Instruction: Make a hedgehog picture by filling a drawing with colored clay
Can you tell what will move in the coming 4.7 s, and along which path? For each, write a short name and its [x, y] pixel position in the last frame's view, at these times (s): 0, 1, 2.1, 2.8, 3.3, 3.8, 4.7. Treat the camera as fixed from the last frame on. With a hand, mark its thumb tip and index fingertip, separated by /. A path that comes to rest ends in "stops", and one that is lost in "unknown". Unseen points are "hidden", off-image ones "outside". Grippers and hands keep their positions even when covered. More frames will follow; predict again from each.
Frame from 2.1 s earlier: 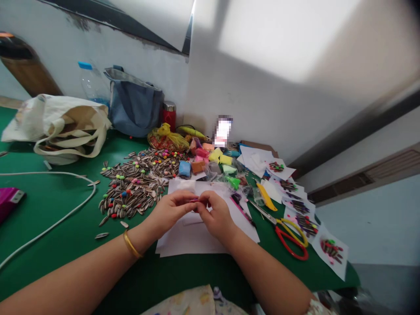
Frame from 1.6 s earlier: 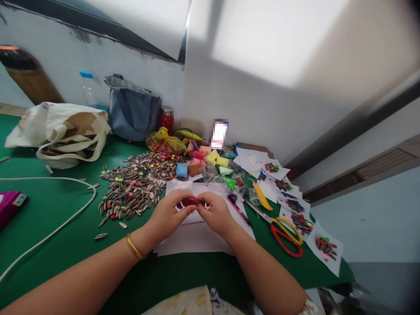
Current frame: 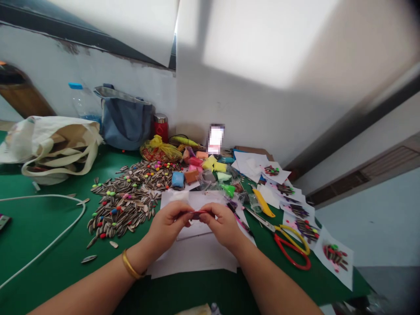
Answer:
left hand: [192, 214]/[194, 215] [192, 213]/[192, 216] [196, 222]/[197, 216] [195, 217]/[200, 217] [196, 222]/[198, 222] [191, 214]/[192, 216] [192, 214]/[192, 219]
right hand: [200, 215]/[198, 217] [200, 214]/[197, 215] [197, 222]/[198, 227] [197, 218]/[202, 218] [194, 225]/[201, 229] [196, 223]/[195, 227] [196, 222]/[191, 225]

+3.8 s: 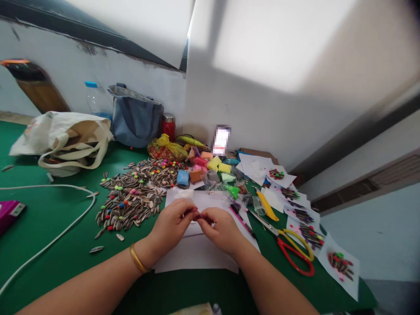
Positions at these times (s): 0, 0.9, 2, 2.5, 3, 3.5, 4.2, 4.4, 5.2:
left hand: [196, 212]/[196, 214] [196, 212]/[197, 216] [198, 214]/[198, 213] [199, 217]/[201, 210] [198, 214]/[199, 215] [200, 216]/[205, 214] [197, 213]/[206, 203] [198, 213]/[203, 214] [200, 217]/[205, 205]
right hand: [199, 221]/[198, 225] [199, 220]/[195, 223] [200, 218]/[199, 222] [193, 226]/[202, 224] [198, 219]/[202, 226] [194, 225]/[203, 229] [195, 221]/[199, 221] [200, 217]/[201, 223] [194, 222]/[205, 218]

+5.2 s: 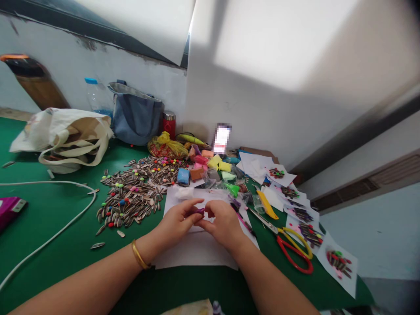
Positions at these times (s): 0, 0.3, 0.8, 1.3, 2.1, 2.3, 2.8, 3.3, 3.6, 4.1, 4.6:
left hand: [200, 215]/[206, 203] [199, 211]/[199, 212] [197, 210]/[201, 207] [201, 214]/[204, 215] [201, 213]/[203, 211] [198, 211]/[204, 206] [192, 198]/[193, 202] [203, 219]/[204, 209] [197, 211]/[199, 209] [196, 206]/[197, 210] [201, 214]/[204, 210]
right hand: [194, 219]/[205, 215] [199, 216]/[201, 219] [197, 220]/[197, 222] [195, 220]/[200, 218] [197, 220]/[198, 219] [199, 214]/[200, 221] [203, 213]/[201, 217] [195, 221]/[202, 225] [195, 221]/[198, 223] [203, 215]/[202, 220] [194, 221]/[203, 222]

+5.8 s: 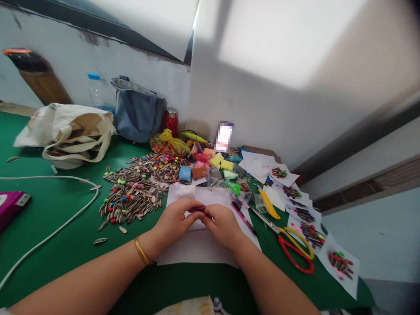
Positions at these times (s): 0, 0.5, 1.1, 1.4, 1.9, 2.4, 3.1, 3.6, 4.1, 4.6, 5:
left hand: [202, 213]/[204, 207] [199, 205]/[200, 208] [196, 199]/[195, 201] [200, 208]/[202, 207] [201, 205]/[201, 208] [196, 196]/[196, 200] [202, 207]/[202, 213] [205, 208]/[204, 209] [201, 202]/[200, 211] stops
right hand: [200, 215]/[202, 220] [196, 218]/[203, 214] [203, 217]/[199, 217] [198, 218]/[197, 220] [200, 215]/[202, 215] [203, 213]/[205, 213] [199, 218]/[204, 206] [206, 210]/[204, 209] [205, 212]/[207, 200] [197, 221]/[200, 200] [204, 212]/[202, 210]

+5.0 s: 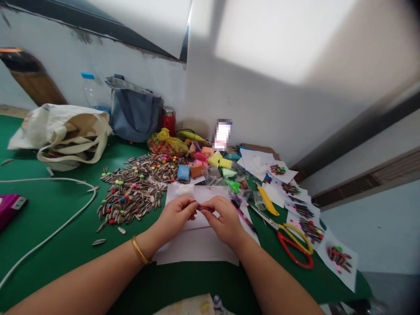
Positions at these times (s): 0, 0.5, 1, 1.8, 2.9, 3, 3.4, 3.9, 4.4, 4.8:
left hand: [200, 204]/[198, 209] [203, 208]/[208, 211] [203, 207]/[202, 205] [198, 200]/[199, 197] [203, 207]/[202, 194] [203, 208]/[202, 194] [202, 203]/[201, 191] [202, 207]/[205, 199] [204, 208]/[203, 205] [204, 208]/[204, 212]
right hand: [203, 211]/[200, 209] [201, 212]/[200, 201] [204, 210]/[203, 208] [203, 210]/[203, 207] [196, 220]/[197, 200] [196, 217]/[196, 205] [196, 216]/[199, 199] [202, 212]/[200, 203] [203, 213]/[198, 205] [202, 213]/[197, 214]

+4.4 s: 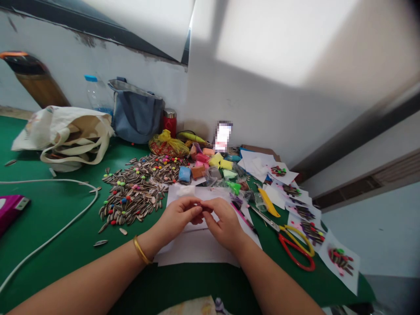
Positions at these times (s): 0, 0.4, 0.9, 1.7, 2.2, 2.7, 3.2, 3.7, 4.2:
right hand: [204, 214]/[199, 206] [203, 215]/[198, 215] [203, 213]/[201, 214] [203, 215]/[201, 214] [205, 213]/[201, 211] [205, 210]/[202, 208] [201, 213]/[198, 210] [205, 211]/[201, 201] [206, 212]/[205, 204]

